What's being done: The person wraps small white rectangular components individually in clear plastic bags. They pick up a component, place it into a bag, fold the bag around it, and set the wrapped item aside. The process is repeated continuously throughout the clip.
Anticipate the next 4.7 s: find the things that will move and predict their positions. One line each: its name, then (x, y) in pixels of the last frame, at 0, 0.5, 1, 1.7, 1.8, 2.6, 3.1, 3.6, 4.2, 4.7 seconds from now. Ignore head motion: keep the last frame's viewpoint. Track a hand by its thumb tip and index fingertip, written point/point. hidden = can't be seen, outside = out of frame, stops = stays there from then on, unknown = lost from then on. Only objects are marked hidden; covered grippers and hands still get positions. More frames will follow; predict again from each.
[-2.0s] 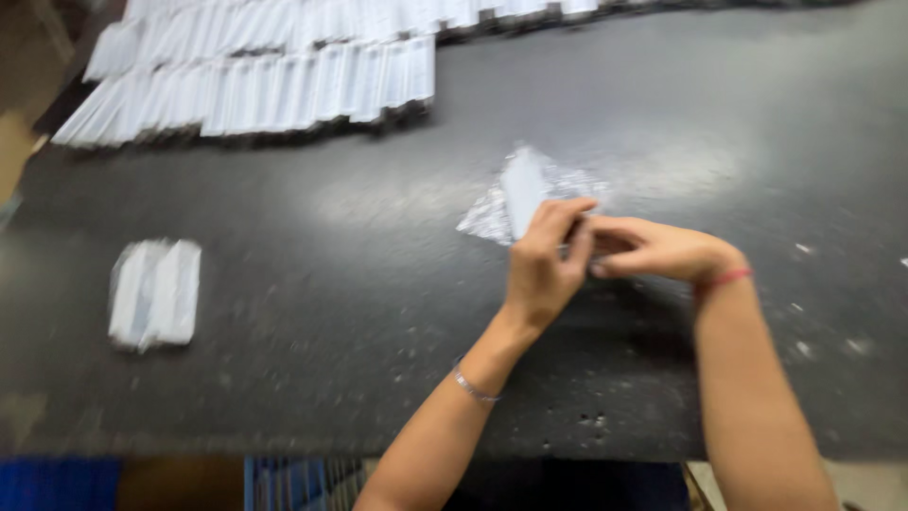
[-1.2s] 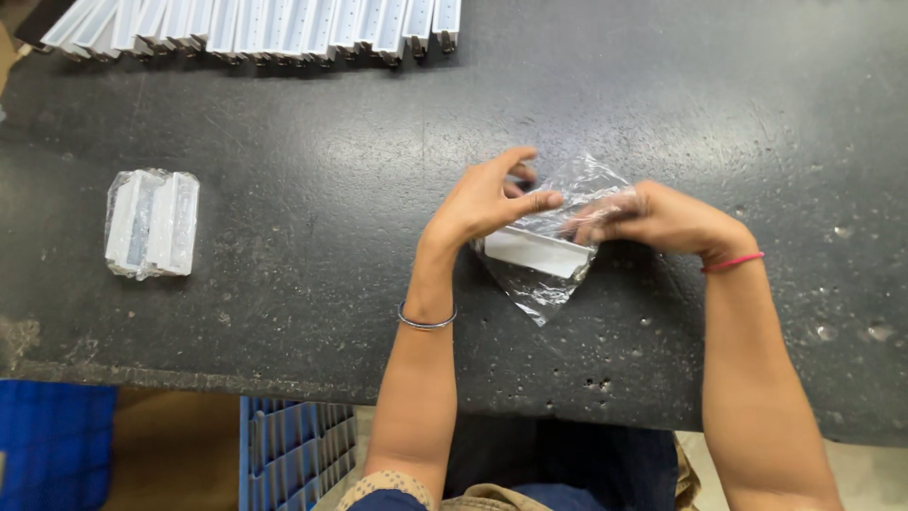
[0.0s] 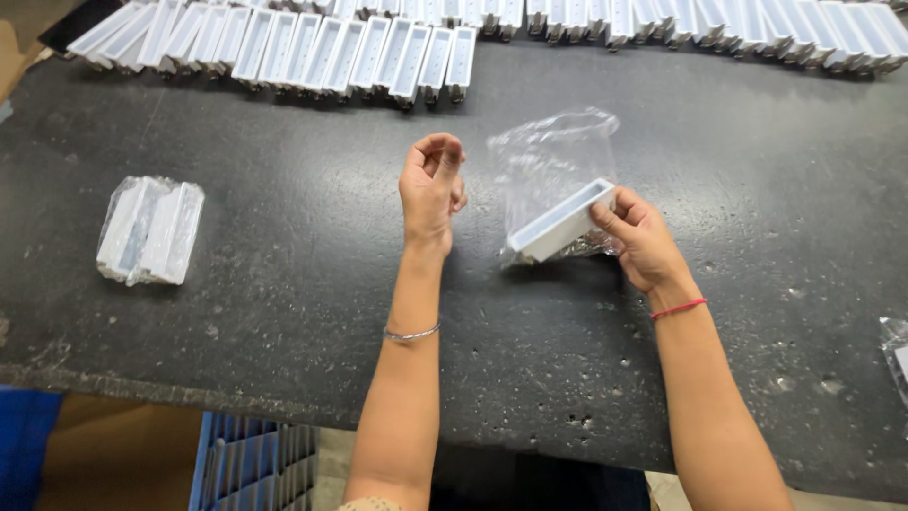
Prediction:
white rectangular component: (562, 221) (546, 244) (537, 259) (536, 258) (536, 258) (543, 237) (554, 233) (566, 227) stops
clear plastic bag: (556, 185) (545, 211) (548, 232) (548, 235) (548, 235) (565, 218) (570, 220) (577, 219) stops
left hand: (459, 144)/(458, 139) (547, 205)/(538, 195) (556, 219)/(541, 202) (554, 230)/(539, 189) (554, 229)/(545, 194) (544, 224)/(533, 194) (553, 230)/(545, 192) (548, 232)/(571, 201) (559, 226)/(565, 198) (564, 231)/(572, 198)
right hand: (600, 204)/(591, 196) (577, 228)/(566, 210) (563, 239)/(552, 217) (561, 242)/(550, 217) (562, 244)/(551, 217) (625, 193)/(618, 179) (580, 219)/(565, 200) (573, 215)/(578, 200) (598, 209)/(570, 198) (581, 212)/(566, 202)

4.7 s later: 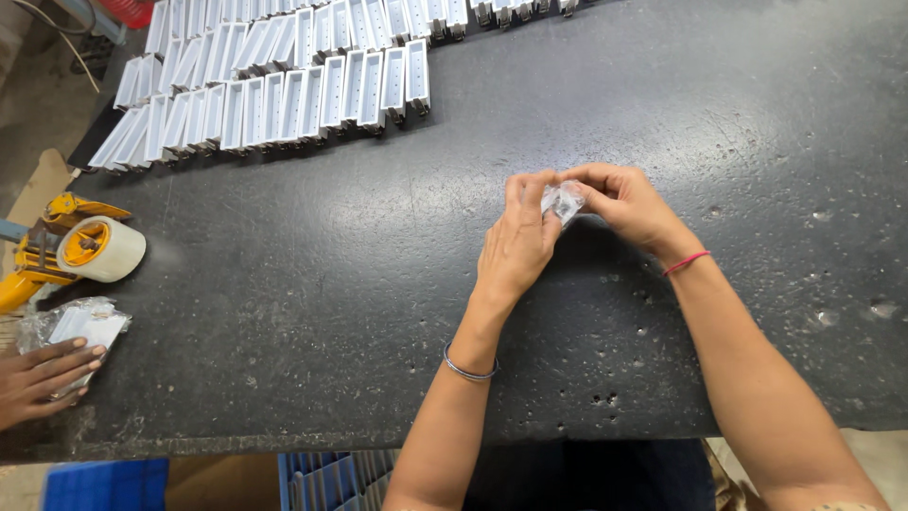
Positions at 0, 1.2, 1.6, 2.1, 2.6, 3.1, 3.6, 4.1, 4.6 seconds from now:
white rectangular component: (556, 207) (555, 206) (585, 211) (217, 300) (171, 308) stops
clear plastic bag: (562, 203) (561, 201) (585, 211) (215, 304) (171, 308) stops
left hand: (555, 212)/(554, 178) (560, 222)/(549, 178) (580, 230)/(576, 178) (264, 262)/(242, 230) (470, 193)/(428, 159) (380, 139)/(347, 136) (341, 149)/(342, 148) (348, 146)/(359, 145) (349, 146)/(364, 145)
right hand: (570, 188)/(554, 181) (560, 205)/(559, 187) (609, 151)/(599, 149) (597, 151)/(596, 151) (598, 164)/(593, 162) (542, 190)/(541, 174) (378, 145)/(372, 90) (383, 133)/(372, 105) (402, 126)/(388, 118)

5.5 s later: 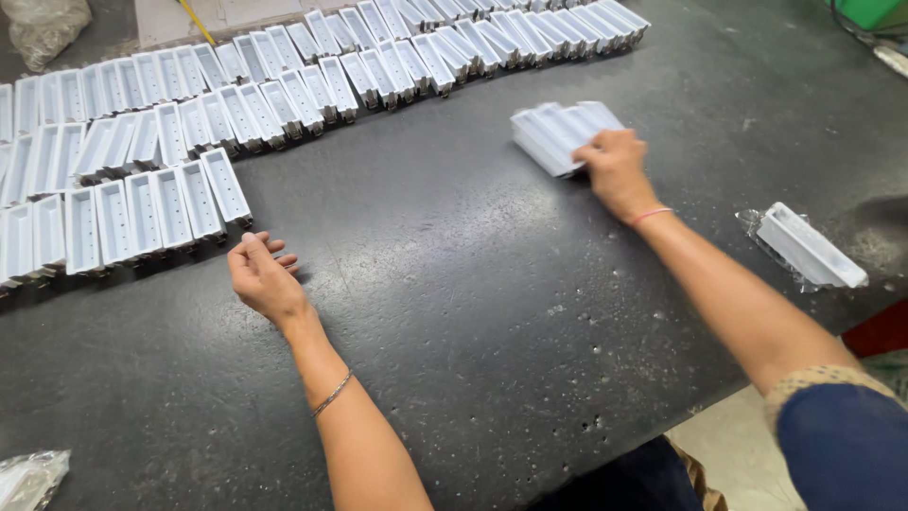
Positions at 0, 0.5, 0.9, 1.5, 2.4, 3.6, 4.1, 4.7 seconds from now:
bunch of four white components: (567, 136) (618, 134) hidden hidden (630, 135) stops
bunch of three white components: (199, 199) (199, 199) (199, 199) (206, 191) (429, 170) (578, 155) stops
left hand: (245, 237)/(266, 239) (250, 232)/(266, 235) (225, 248)/(240, 244) (199, 280)/(215, 271) (176, 271)/(201, 263) unknown
right hand: (584, 157)/(570, 157) (636, 158)/(616, 144) (375, 217)/(346, 190) (218, 251)/(194, 222) (462, 197)/(449, 197) (749, 447)/(749, 438) (674, 430)/(678, 432) (679, 448)/(670, 430)

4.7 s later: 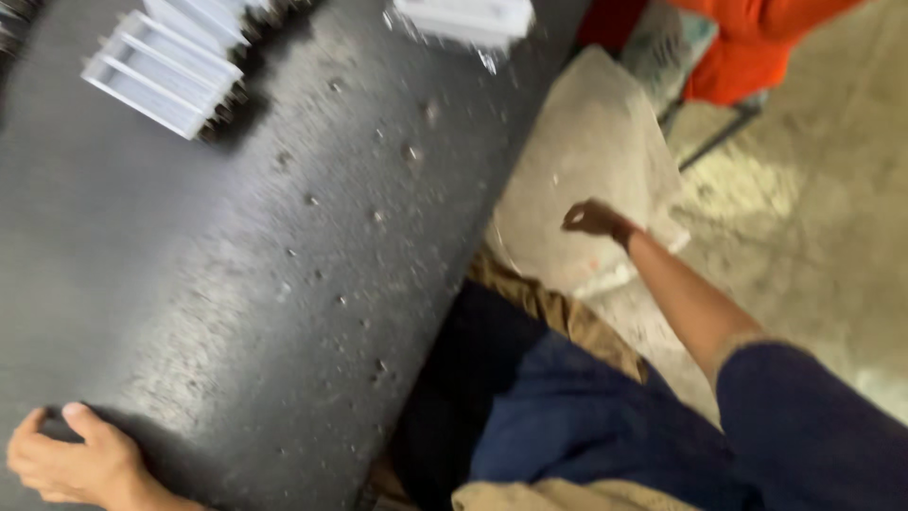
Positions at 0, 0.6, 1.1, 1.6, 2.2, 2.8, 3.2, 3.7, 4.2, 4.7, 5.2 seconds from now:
bunch of three white components: (163, 77) (163, 77) (163, 77) (163, 77) (163, 77) (163, 77) (163, 77) (163, 77) (163, 77) (187, 69) hidden
clear plastic bag: hidden hidden (643, 103) (154, 222) (183, 281) (182, 308) (176, 299) (166, 343) (120, 379) (86, 396) (76, 403)
left hand: (79, 412)/(37, 408) (76, 417)/(37, 413) (89, 395)/(62, 396) (187, 296)/(173, 263) (119, 332)/(131, 325) (101, 355)/(124, 347) (113, 356)/(133, 344) (88, 393)/(94, 401) (184, 332)/(102, 310) (118, 347)/(86, 336) (108, 353)/(82, 341)
right hand: (564, 229)/(552, 218) (555, 240)/(556, 228) (704, 94)/(681, 83) (208, 196)/(173, 180) (169, 228)/(177, 219) (216, 298)/(141, 266) (225, 288)/(147, 250) (230, 323)/(149, 293) (199, 204)/(172, 197) (238, 133)/(221, 105) (237, 169)/(229, 153)

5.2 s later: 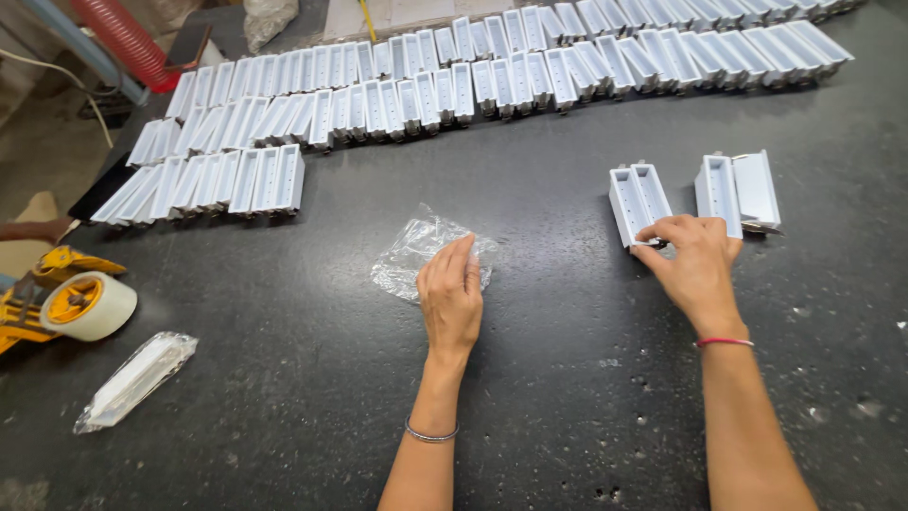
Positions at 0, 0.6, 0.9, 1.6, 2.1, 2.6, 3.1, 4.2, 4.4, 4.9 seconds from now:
clear plastic bag: (428, 255) (424, 257) (431, 265) (475, 273) (467, 270) (516, 319) (537, 314) (521, 337) (510, 304) (500, 284)
white rectangular component: (627, 207) (598, 234) (536, 269) (492, 263) (471, 266) (511, 335) (519, 334) (516, 352) (510, 317) (524, 298)
white rectangular component: (653, 202) (637, 212) stops
left hand: (474, 256)/(469, 235) (474, 257)/(470, 237) (477, 255)/(473, 235) (540, 276)/(537, 253) (529, 274)/(521, 243) (529, 308)/(505, 259) (534, 309)/(507, 254) (526, 316)/(517, 297) (512, 289)/(510, 280) (414, 247)/(419, 256)
right hand: (633, 254)/(641, 243) (622, 241)/(624, 237) (582, 252)/(573, 259) (542, 289)/(545, 280) (525, 312)/(515, 283) (561, 331)/(548, 328) (573, 274)/(569, 244) (546, 296)/(537, 284) (553, 287)/(537, 246) (536, 279)/(524, 261)

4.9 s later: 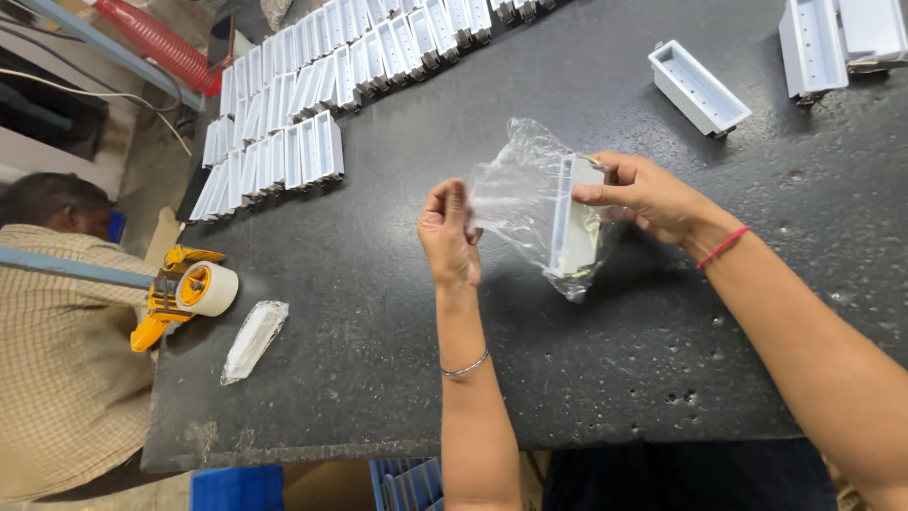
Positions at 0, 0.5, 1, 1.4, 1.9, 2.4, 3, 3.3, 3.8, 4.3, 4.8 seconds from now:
clear plastic bag: (546, 206) (554, 248) (567, 164) (545, 208) (564, 222) (569, 216) (562, 190) (546, 208) (548, 201) (568, 197) (574, 194)
white rectangular component: (576, 216) (583, 249) (595, 185) (578, 221) (573, 229) (576, 242) (565, 201) (536, 218) (542, 214) (563, 212) (566, 209)
left hand: (450, 185)/(459, 193) (505, 200)/(505, 188) (476, 201)/(469, 180) (527, 197)/(516, 197) (551, 211)/(547, 184) (569, 209)/(528, 171) (557, 212)/(528, 167) (543, 212)/(515, 163) (535, 206)/(518, 180) (561, 204)/(543, 187) (563, 209)/(556, 164)
right hand: (584, 192)/(572, 176) (570, 219)/(558, 215) (609, 158)/(592, 147) (581, 194)/(567, 183) (578, 204)/(561, 194) (589, 217)/(568, 192) (594, 187)/(576, 160) (566, 173)/(557, 157) (581, 161)/(575, 157) (599, 183)/(582, 177) (587, 182)/(577, 177)

